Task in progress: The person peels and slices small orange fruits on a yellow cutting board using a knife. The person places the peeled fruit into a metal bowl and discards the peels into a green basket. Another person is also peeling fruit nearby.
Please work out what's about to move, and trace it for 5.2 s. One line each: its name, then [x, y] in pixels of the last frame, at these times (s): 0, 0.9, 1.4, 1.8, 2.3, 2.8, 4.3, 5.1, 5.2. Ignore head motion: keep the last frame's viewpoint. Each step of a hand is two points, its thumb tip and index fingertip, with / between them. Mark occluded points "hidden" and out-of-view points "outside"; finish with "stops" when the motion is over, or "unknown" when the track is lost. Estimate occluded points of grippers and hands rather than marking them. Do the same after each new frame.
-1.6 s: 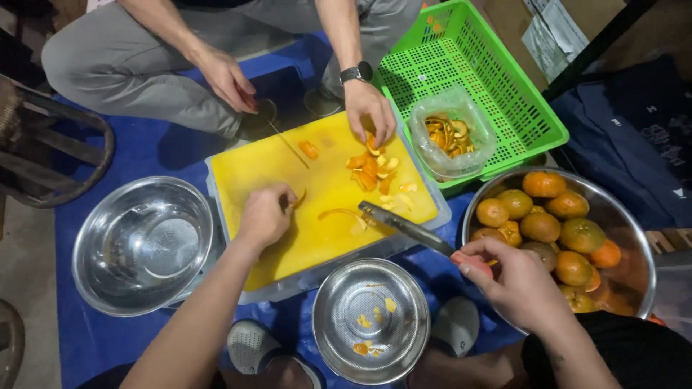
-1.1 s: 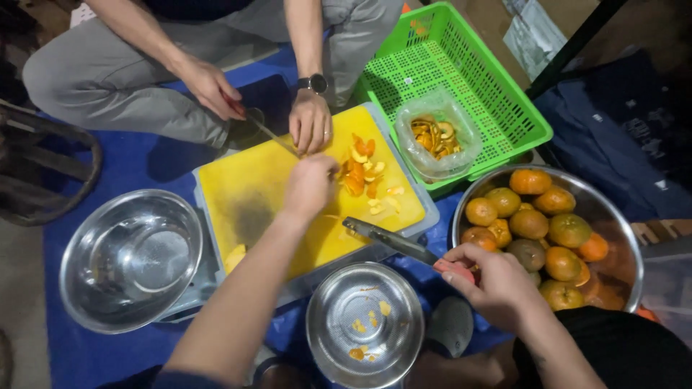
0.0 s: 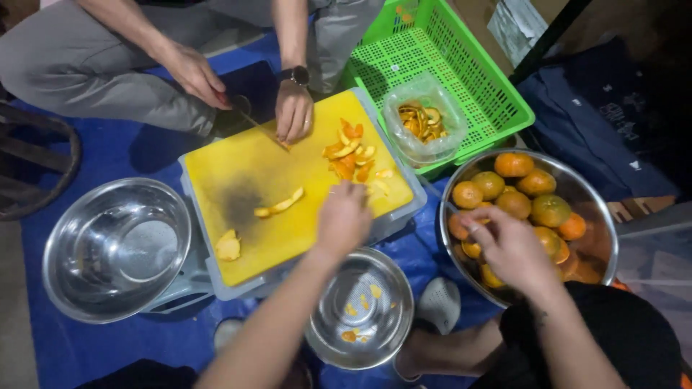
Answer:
red-handled knife: [435, 194] [431, 207] [422, 208] [390, 227] [362, 247] [361, 247] [354, 242] [356, 235] [353, 234]
long strip of orange peel: [281, 205] [281, 205] [281, 205] [289, 205] [298, 242] stops
bunch of pale pith scraps: [377, 188] [375, 192] [359, 334] [353, 337] stops
left hand: [364, 210]/[360, 189] [374, 195]/[378, 200] [363, 306]/[364, 307] [287, 212]/[294, 207] [294, 238]/[299, 223] [294, 241]/[302, 228] [300, 252]/[304, 227] [299, 252]/[305, 221] [300, 250]/[306, 220]
right hand: [471, 226]/[465, 216] [457, 229]/[455, 221] [448, 229]/[450, 229] [424, 253]/[424, 239] [395, 265]/[386, 249] [391, 264]/[386, 254] [379, 260]/[379, 249] [379, 253]/[379, 242] [375, 250]/[376, 241]

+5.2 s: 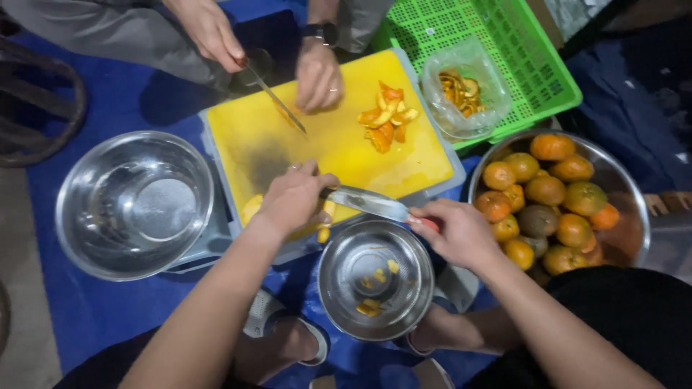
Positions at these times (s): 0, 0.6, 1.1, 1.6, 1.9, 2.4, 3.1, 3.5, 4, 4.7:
red-handled knife: [385, 207] [377, 197] [425, 219] [432, 240] [430, 249] [431, 249] [385, 244] [371, 235] [369, 231] [366, 231]
long strip of orange peel: [327, 214] [327, 210] [325, 204] [323, 192] [333, 172] [364, 128] [361, 133] stops
broad rounded piece of orange peel: [251, 209] [251, 209] [251, 209] [251, 209] [251, 209] [251, 209] [290, 207] [306, 207] stops
left hand: [326, 221]/[334, 189] [328, 222]/[326, 193] [321, 216]/[317, 183] [319, 212]/[310, 194] [321, 193]/[323, 182] [358, 151]/[352, 145] [274, 202]/[278, 197] [292, 204]/[295, 202] [302, 209]/[305, 209] [299, 208]/[304, 208]
right hand: [408, 226]/[409, 216] [404, 219]/[403, 206] [458, 250]/[459, 241] [468, 269]/[466, 251] [463, 274]/[458, 259] [469, 271]/[460, 260] [424, 265]/[415, 248] [408, 253]/[398, 242] [406, 248]/[399, 238] [402, 251]/[394, 242]

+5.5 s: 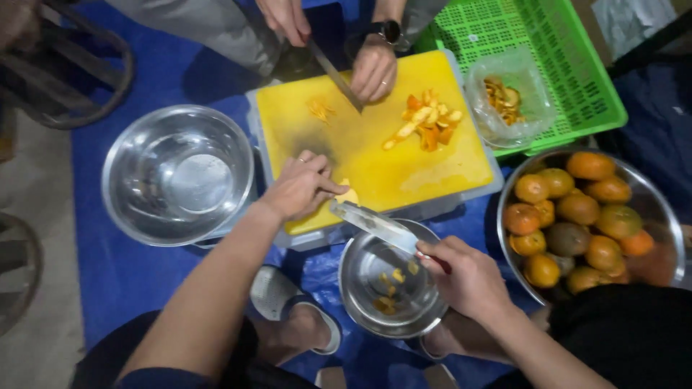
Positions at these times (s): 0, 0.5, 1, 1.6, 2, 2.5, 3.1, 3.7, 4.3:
red-handled knife: [393, 233] [398, 229] [403, 225] [399, 226] [398, 225] [402, 224] stops
right hand: [422, 260]/[418, 247] [423, 256]/[422, 244] [433, 251]/[429, 240] [432, 251]/[429, 240] [431, 248]/[425, 236] [438, 249]/[429, 234] [437, 246]/[430, 233] stops

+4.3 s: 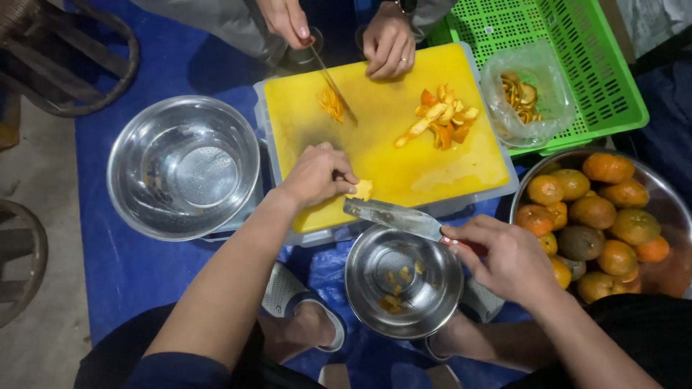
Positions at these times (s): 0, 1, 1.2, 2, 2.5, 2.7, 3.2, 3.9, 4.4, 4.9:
red-handled knife: [415, 223] [420, 210] [424, 207] [425, 211] [417, 212] [415, 214] [412, 220] [415, 217] stops
left hand: [355, 193]/[353, 186] [357, 192]/[357, 186] [358, 193]/[358, 186] [359, 191]/[359, 185] [359, 191]/[359, 186] [355, 191]/[358, 188] [347, 188]/[356, 187] [341, 183]/[354, 187] stops
right hand: [452, 247]/[444, 236] [460, 222]/[450, 209] [465, 220]/[455, 208] [460, 226]/[452, 214] [452, 228]/[445, 217] [451, 231]/[443, 221] [444, 244]/[438, 230] [447, 240]/[440, 228] [442, 235]/[436, 225] [445, 233]/[435, 221]

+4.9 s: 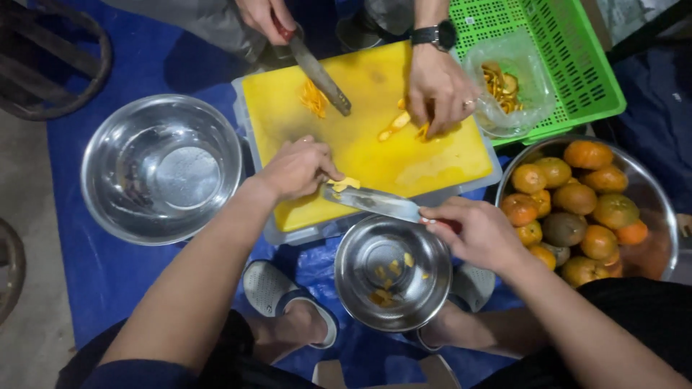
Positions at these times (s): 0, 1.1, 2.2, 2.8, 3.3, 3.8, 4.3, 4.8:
red-handled knife: [396, 207] [403, 210] [375, 213] [375, 215] [374, 213] [393, 235] [459, 221] [461, 210]
broad rounded piece of orange peel: [345, 184] [346, 185] [336, 171] [339, 172] [334, 168] [322, 173] stops
small pale pith shaving: hidden hidden hidden [349, 172] [351, 165] [371, 158] [376, 174] [430, 265]
left hand: [327, 178]/[338, 183] [331, 184]/[336, 189] [329, 177]/[325, 171] [329, 181]/[327, 176] [332, 180]/[324, 176] [305, 179]/[309, 171] [371, 179]/[365, 179] [392, 238]/[398, 235]
right hand: [428, 227]/[418, 215] [422, 225]/[421, 216] [398, 248]/[395, 234] [394, 254]/[394, 255] [392, 250]/[391, 253] [415, 266]/[409, 274] [480, 264]/[477, 246] [484, 265]/[482, 239]

